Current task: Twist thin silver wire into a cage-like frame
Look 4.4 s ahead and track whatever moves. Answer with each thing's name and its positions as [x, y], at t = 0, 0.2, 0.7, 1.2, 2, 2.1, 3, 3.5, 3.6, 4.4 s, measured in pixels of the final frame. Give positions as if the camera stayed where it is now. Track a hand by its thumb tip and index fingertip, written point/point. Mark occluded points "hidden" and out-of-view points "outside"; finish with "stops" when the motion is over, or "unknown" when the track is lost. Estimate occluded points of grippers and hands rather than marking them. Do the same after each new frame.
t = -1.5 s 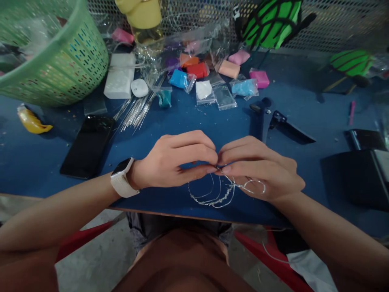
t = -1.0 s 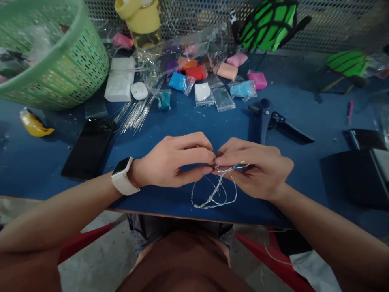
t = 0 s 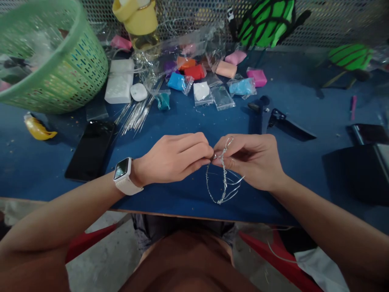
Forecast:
silver wire cage frame: [223, 176] [222, 174] [220, 169] [220, 168] [214, 165] [216, 166] [224, 169] [223, 173] [224, 173] [224, 176]
left hand: [211, 159]/[208, 160] [210, 157]/[208, 159] [208, 152]/[208, 155] [207, 150]/[209, 156] [209, 151]/[205, 152] [208, 150]/[205, 152] [220, 156]/[211, 154] [219, 165]/[211, 159] [220, 167]/[210, 161] [221, 171]/[206, 165]
right hand: [209, 170]/[218, 161] [208, 168]/[217, 160] [209, 166]/[218, 157] [209, 164]/[217, 155] [207, 163]/[217, 153] [207, 163]/[217, 154] [209, 155]/[217, 152] [207, 163]/[215, 161] [207, 165]/[215, 163] [215, 168]/[213, 170]

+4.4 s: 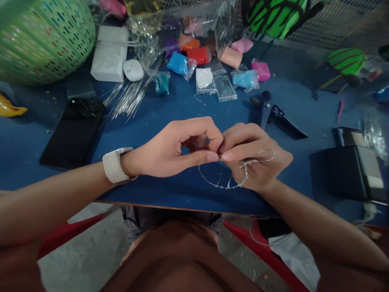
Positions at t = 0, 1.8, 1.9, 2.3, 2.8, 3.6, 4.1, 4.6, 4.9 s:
silver wire cage frame: [229, 169] [228, 145] [226, 146] [222, 148] [218, 139] [200, 141] [201, 144] [200, 148] [199, 148]
right hand: [219, 160]/[217, 161] [222, 130]/[220, 132] [219, 131]/[217, 134] [215, 133]/[213, 138] [214, 132]/[217, 127] [212, 133]/[219, 123] [216, 139]/[210, 138] [208, 146]/[209, 146] [206, 148]/[212, 145]

